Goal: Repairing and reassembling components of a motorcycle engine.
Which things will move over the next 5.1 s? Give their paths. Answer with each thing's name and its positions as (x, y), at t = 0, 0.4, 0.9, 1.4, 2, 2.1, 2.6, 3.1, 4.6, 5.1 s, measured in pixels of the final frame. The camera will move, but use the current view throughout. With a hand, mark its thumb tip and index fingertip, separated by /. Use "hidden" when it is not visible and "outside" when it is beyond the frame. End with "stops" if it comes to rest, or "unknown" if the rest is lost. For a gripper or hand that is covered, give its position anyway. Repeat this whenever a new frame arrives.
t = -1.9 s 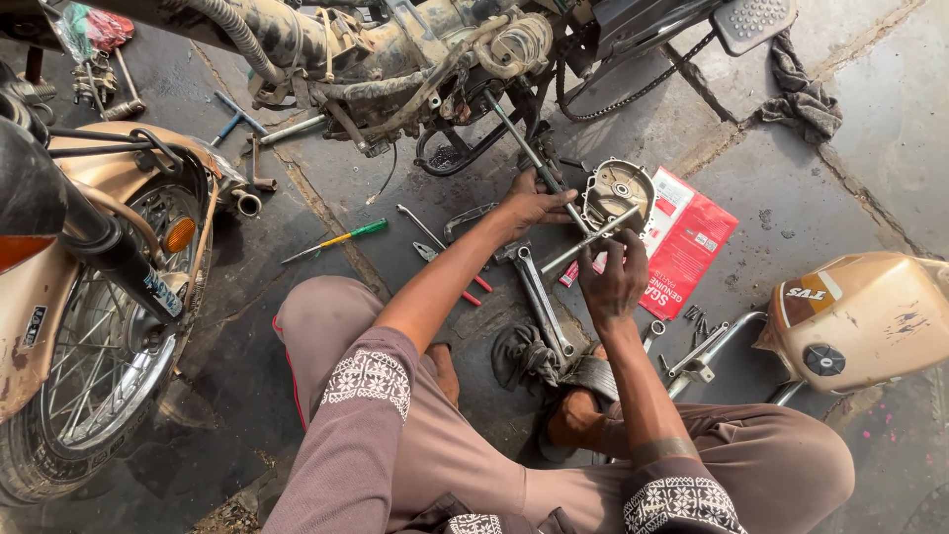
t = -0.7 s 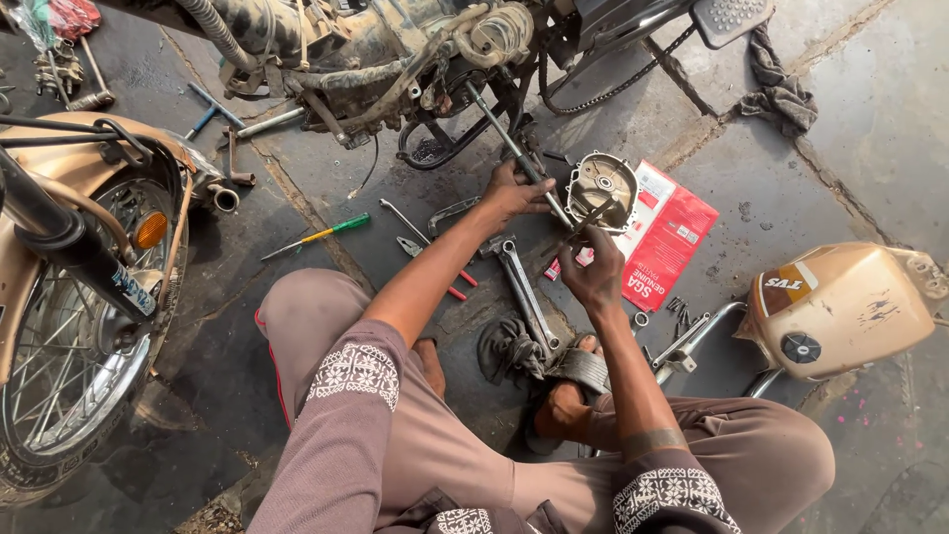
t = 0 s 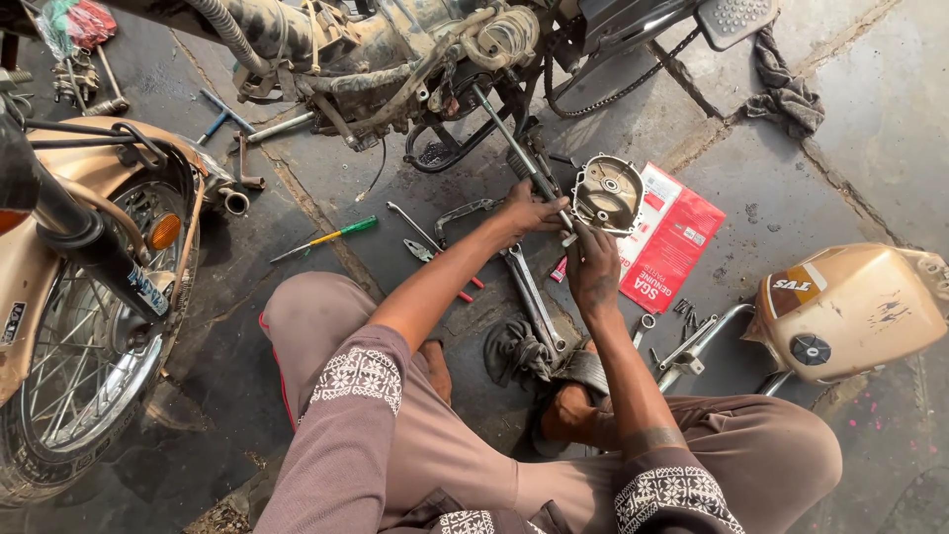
long steel T-handle socket wrench: (531, 169) (531, 173) (529, 173) (532, 177) (525, 174) (522, 165) (523, 165) (522, 169) (508, 190) (510, 192)
left hand: (564, 200)/(551, 191) (559, 195)/(547, 186) (554, 192)/(542, 180) (554, 191)/(543, 181) (504, 137)/(488, 164) (472, 107)/(454, 139) (436, 119)/(456, 125) (449, 112)/(459, 117) (476, 129)/(469, 118) (484, 154)/(459, 128)
right hand: (564, 238)/(577, 222) (576, 232)/(588, 230) (569, 235)/(575, 242) (587, 217)/(569, 249) (542, 215)/(551, 198) (543, 216)/(553, 200) (544, 213)/(555, 205) (549, 209)/(552, 213) (531, 243)/(540, 232) (536, 236)/(542, 215)

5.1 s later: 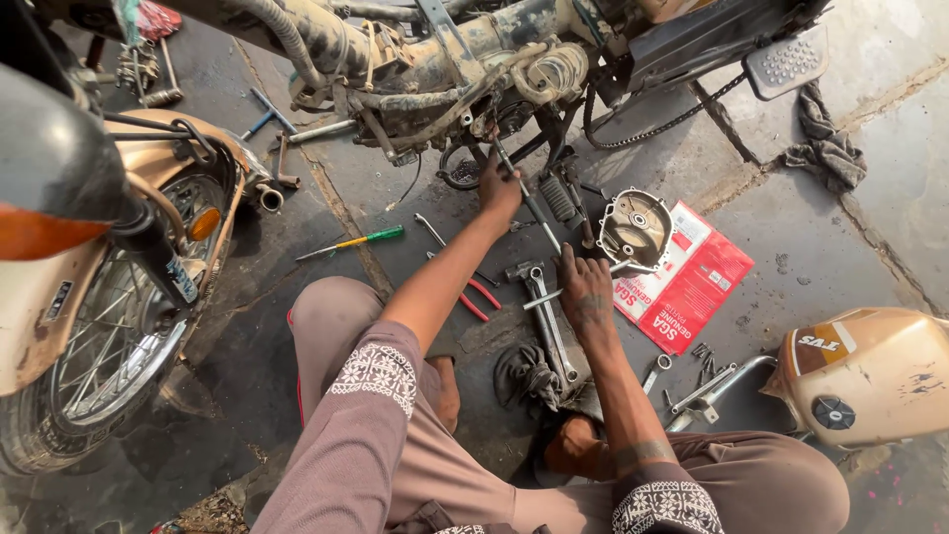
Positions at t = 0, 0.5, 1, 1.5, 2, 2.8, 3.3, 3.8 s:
left hand: (517, 174)/(494, 146) (559, 253)/(554, 246) (561, 250)/(559, 248) (561, 243)/(557, 242) (562, 240)/(560, 240) (561, 235)/(559, 236) (558, 234)/(556, 234) (554, 231)/(550, 231)
right hand: (560, 262)/(568, 241) (575, 253)/(554, 268) (588, 274)/(570, 288) (584, 271)/(568, 286) (587, 272)/(575, 292) (591, 275)/(572, 291) (572, 284)/(578, 283) (563, 287)/(574, 280)

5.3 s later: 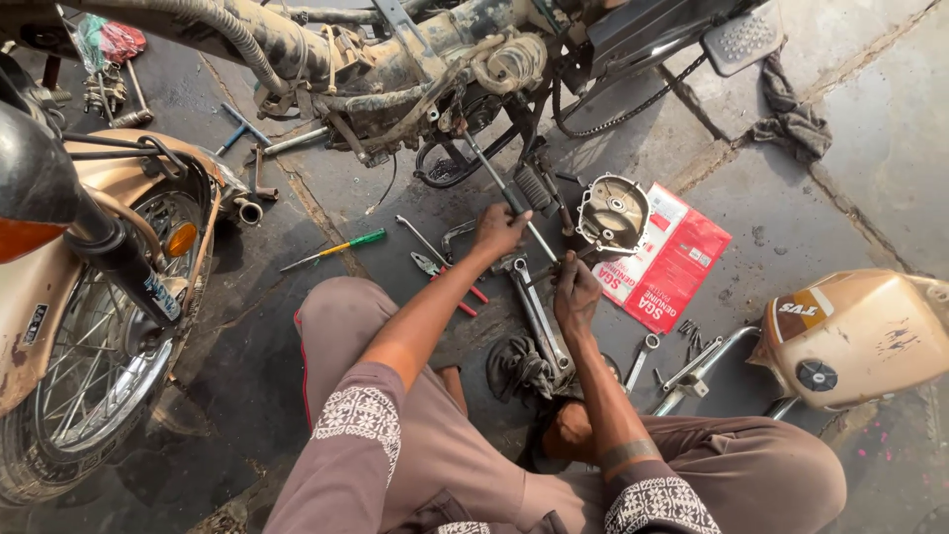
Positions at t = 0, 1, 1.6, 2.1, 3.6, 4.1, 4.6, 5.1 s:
long steel T-handle socket wrench: (520, 212) (527, 202) (526, 212) (529, 215) (520, 216) (507, 238) (533, 213) (540, 207)
left hand: (528, 210)/(522, 209) (450, 78)/(484, 72) (486, 130)/(498, 102) (456, 105)/(482, 104) (447, 114)/(481, 104) (452, 146)/(475, 110) (501, 148)/(489, 132) (505, 143)/(503, 136)
right hand: (572, 253)/(560, 275) (583, 246)/(568, 256) (595, 252)/(568, 269) (574, 268)/(606, 249) (541, 262)/(562, 267) (538, 278)/(535, 254) (551, 264)/(558, 240) (566, 249)/(569, 226)

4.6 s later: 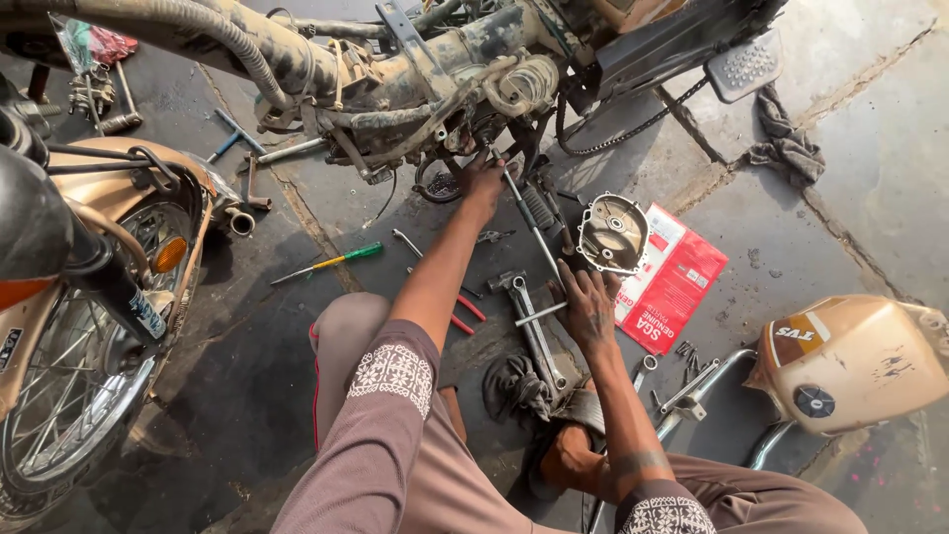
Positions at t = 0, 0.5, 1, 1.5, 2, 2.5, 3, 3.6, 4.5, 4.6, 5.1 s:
left hand: (501, 162)/(489, 146) (505, 158)/(503, 150) (540, 212)/(526, 190) (574, 257)/(568, 265) (563, 249)/(551, 238) (564, 245)/(545, 232) (561, 247)/(541, 231) (561, 247)/(539, 230) (561, 250)/(539, 231) stops
right hand: (552, 284)/(560, 259) (567, 268)/(570, 244) (565, 265)/(573, 259) (577, 267)/(568, 282) (600, 270)/(579, 288) (567, 289)/(584, 275) (559, 300)/(584, 276) (564, 300)/(583, 276) (586, 280)/(576, 296) stops

